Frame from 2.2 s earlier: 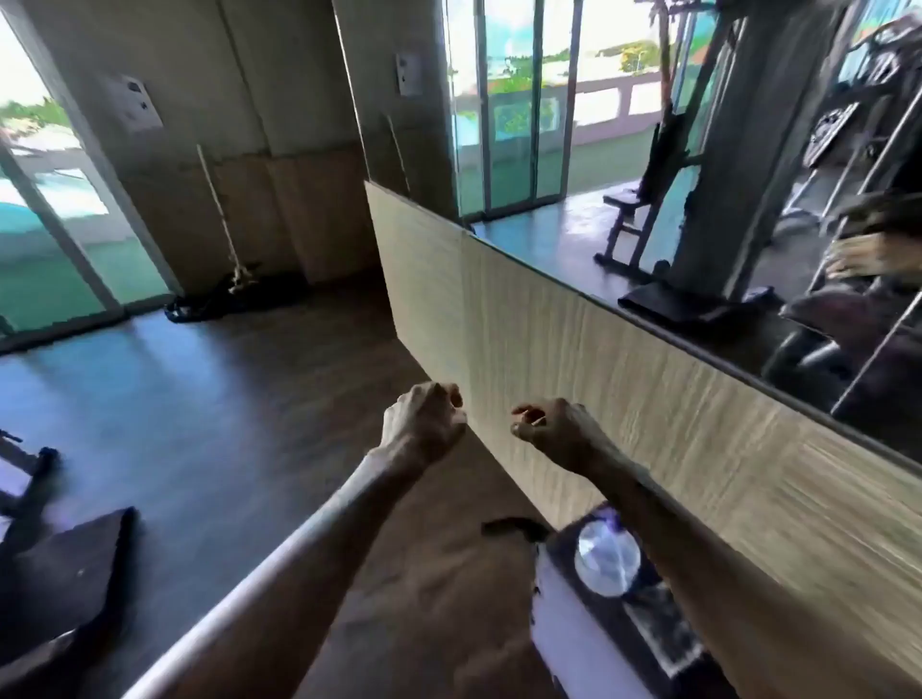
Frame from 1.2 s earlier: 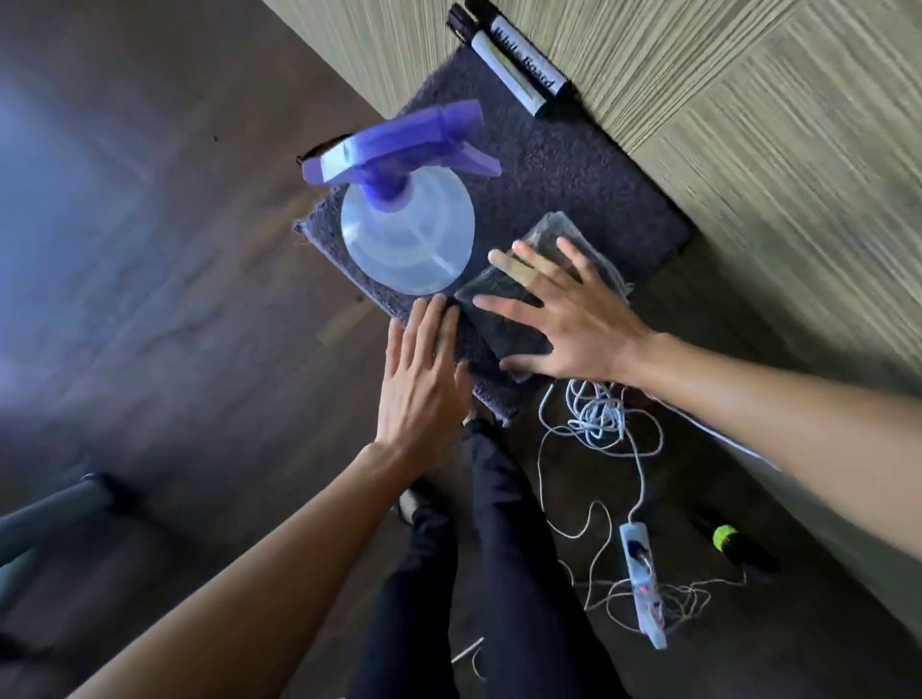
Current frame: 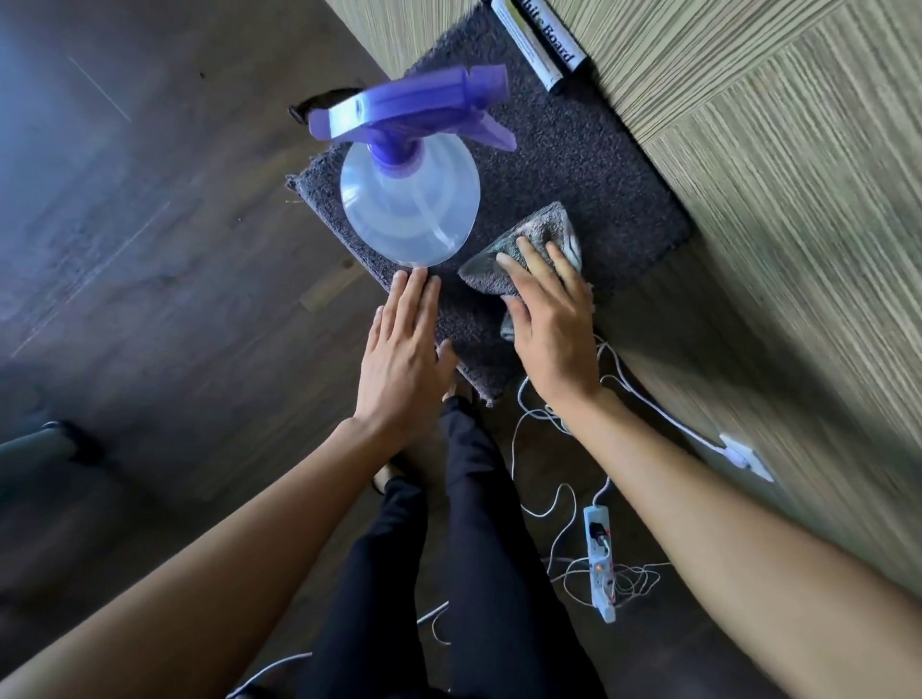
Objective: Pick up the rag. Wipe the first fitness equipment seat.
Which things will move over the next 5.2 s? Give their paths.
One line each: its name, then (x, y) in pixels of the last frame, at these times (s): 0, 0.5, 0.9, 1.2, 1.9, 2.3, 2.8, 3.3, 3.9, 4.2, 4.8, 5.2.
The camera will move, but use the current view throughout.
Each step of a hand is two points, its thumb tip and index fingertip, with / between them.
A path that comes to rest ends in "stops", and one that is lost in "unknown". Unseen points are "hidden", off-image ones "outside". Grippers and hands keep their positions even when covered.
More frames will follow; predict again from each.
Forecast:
gray rag: (527, 262) (399, 367) outside outside outside outside outside outside outside outside outside outside
left hand: (444, 343)/(429, 281) (229, 463)/(226, 395) outside outside outside outside outside outside outside outside stops
right hand: (513, 292)/(507, 254) (377, 419)/(370, 357) outside outside outside outside outside outside outside outside outside outside

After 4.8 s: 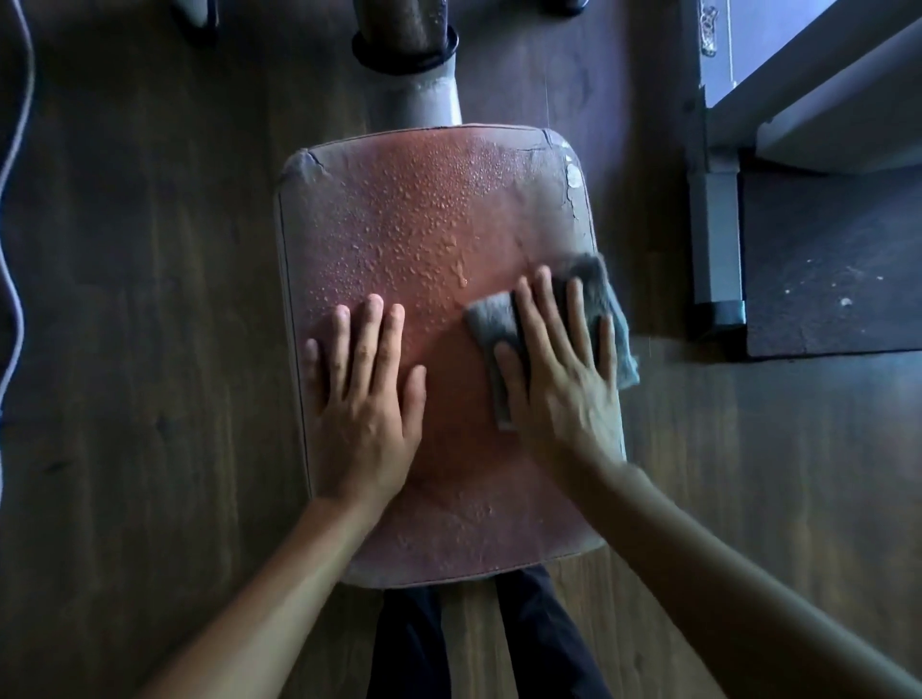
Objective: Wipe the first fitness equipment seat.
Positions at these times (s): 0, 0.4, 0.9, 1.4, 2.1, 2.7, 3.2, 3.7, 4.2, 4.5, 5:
gray rag: (553, 336) (554, 335) (562, 333) (554, 243) (391, 208) (377, 230) (375, 361) (356, 444) (360, 466) (366, 437) (398, 523)
left hand: (413, 366)/(387, 312) (414, 367)/(387, 311) (413, 366)/(386, 309) (413, 364)/(370, 308) (350, 356)/(307, 306) (416, 239)/(407, 168) (406, 363)/(388, 301) (395, 438)/(337, 400) (395, 457)/(336, 418) (403, 434)/(351, 387) (435, 516)/(386, 467)
right hand: (509, 342)/(531, 281) (512, 332)/(533, 273) (520, 335)/(535, 278) (511, 237)/(569, 181) (335, 259)/(341, 192) (524, 343)/(545, 280) (525, 341)/(545, 279) (531, 354)/(545, 290) stops

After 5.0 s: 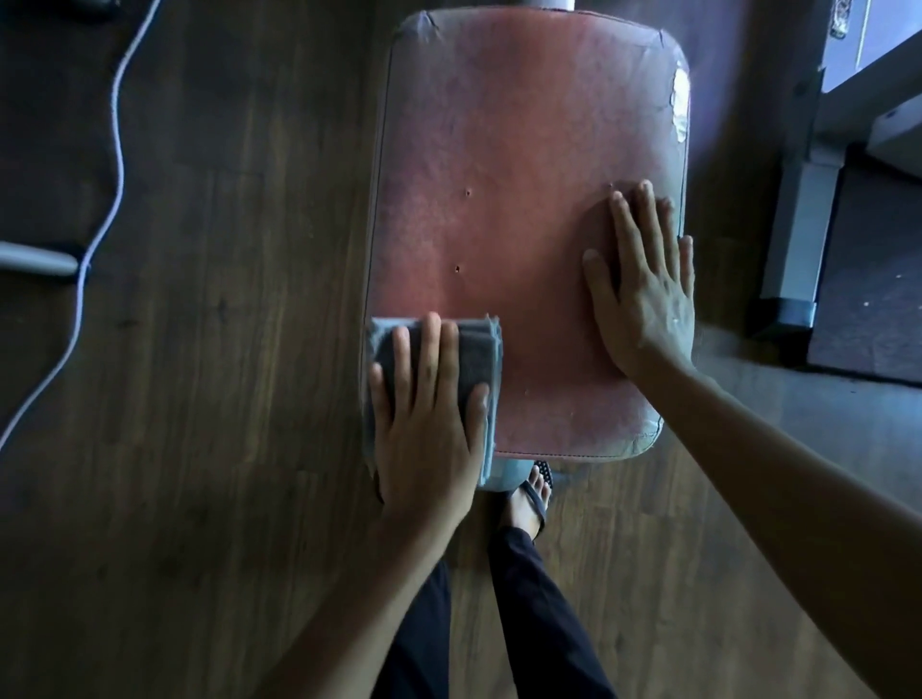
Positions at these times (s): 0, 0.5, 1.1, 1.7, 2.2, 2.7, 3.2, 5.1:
gray rag: (434, 392) (441, 359) (410, 97) (405, 323) (388, 295) (371, 255) (363, 228) (468, 448)
left hand: (473, 383)/(437, 328) (479, 356)/(453, 295) (427, 82)/(398, 44) (363, 340)/(371, 277) (386, 260)/(389, 224) (377, 221)/(401, 185) (391, 168)/(407, 152) (509, 335)/(549, 302)
right hand: (598, 249)/(627, 192) (553, 233)/(561, 173) (507, 211)/(529, 157) (453, 327)/(488, 287) (459, 353)/(489, 317) (459, 353)/(486, 316) (456, 355)/(489, 315) (466, 447)/(534, 484)

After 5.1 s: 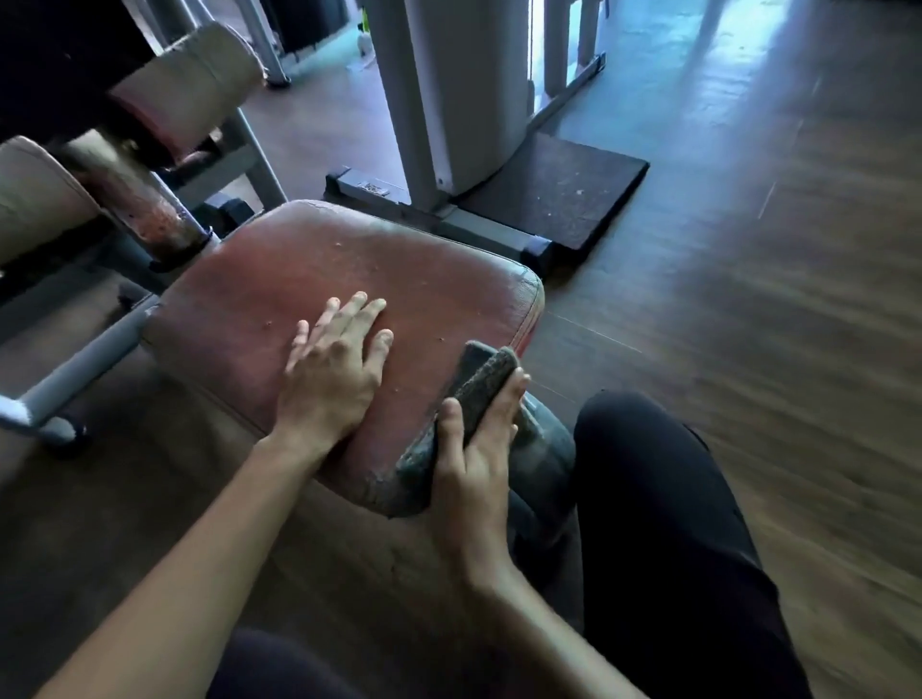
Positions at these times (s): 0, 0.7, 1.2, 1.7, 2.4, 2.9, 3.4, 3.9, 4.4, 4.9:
gray rag: (464, 406) (505, 356) (519, 354) (472, 424) hidden hidden (453, 217) (494, 226) (444, 222) (345, 198)
right hand: (455, 396)/(527, 362) (503, 342)/(539, 317) (496, 330)/(525, 314) (418, 417)/(509, 389) unknown

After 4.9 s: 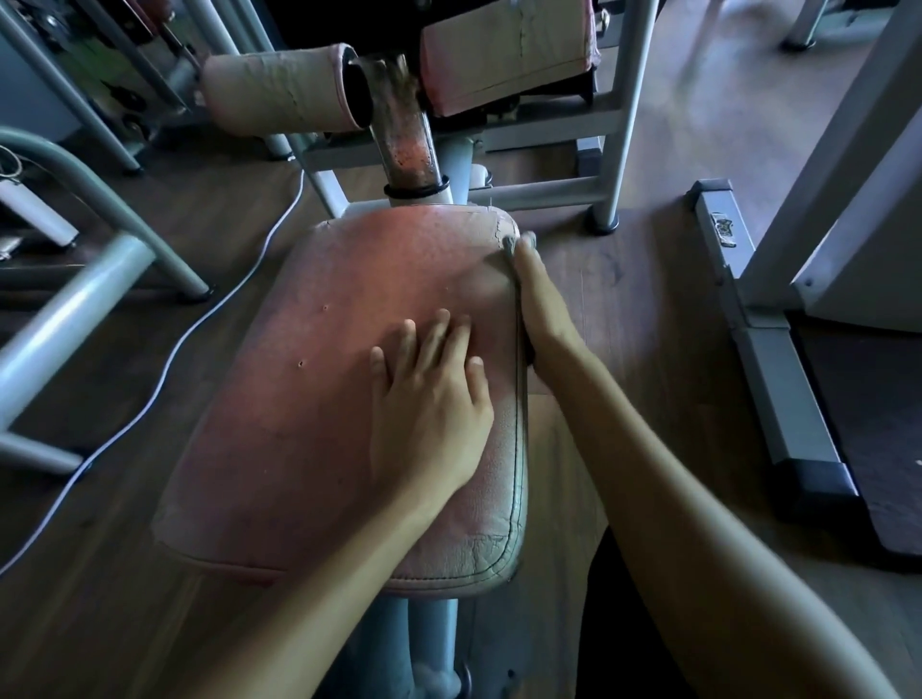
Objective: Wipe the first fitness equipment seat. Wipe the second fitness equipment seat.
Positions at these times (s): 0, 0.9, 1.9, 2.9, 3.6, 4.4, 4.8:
gray rag: (519, 248) (431, 340) (399, 353) hidden hidden outside outside
left hand: (472, 358)/(464, 316) (286, 403)/(292, 373) (290, 410)/(290, 377) unknown
right hand: (513, 238)/(502, 241) (321, 417)/(350, 337) (373, 373)/(372, 339) unknown

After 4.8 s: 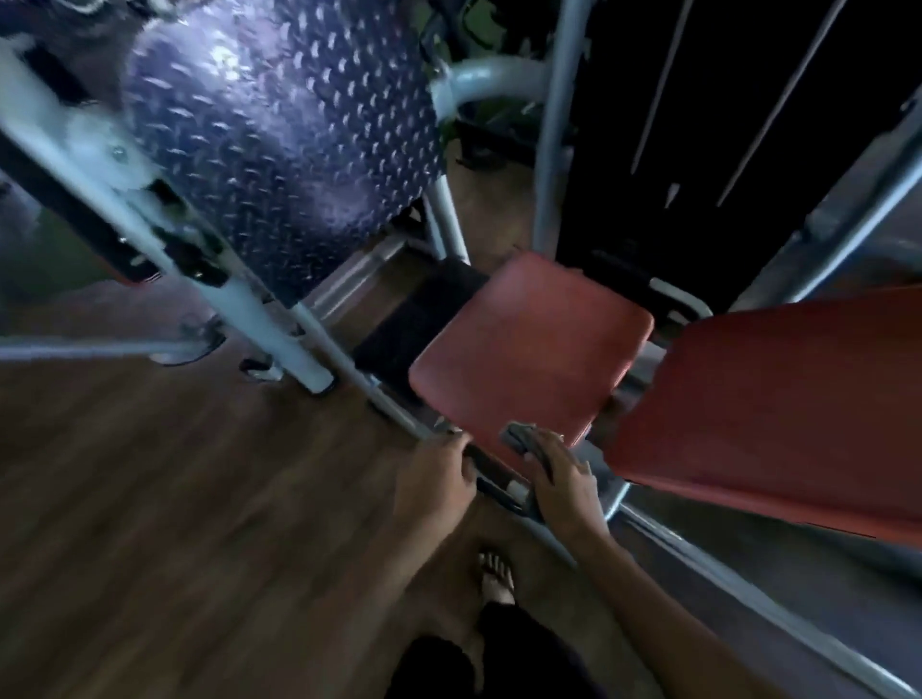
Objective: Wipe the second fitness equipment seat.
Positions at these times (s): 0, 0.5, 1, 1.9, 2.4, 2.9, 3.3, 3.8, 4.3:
gray rag: (527, 447) (540, 405) (544, 382) (556, 350) (577, 341) (608, 327) (565, 294) (558, 274) (514, 290)
left hand: (468, 455)/(473, 432) (495, 366)/(502, 359) (505, 347)/(516, 330) (519, 309)/(526, 292) (519, 309)/(525, 292) (520, 309)/(525, 293) (523, 299)/(527, 283) (576, 281)/(572, 260) (528, 299)/(527, 278)
right hand: (529, 455)/(523, 429) (524, 409)/(541, 399) (518, 383)/(537, 367) (531, 354)/(542, 338) (554, 345)/(567, 331) (588, 329)/(603, 318) (549, 307)/(563, 294) (572, 352)/(594, 345) (572, 350)/(594, 342)

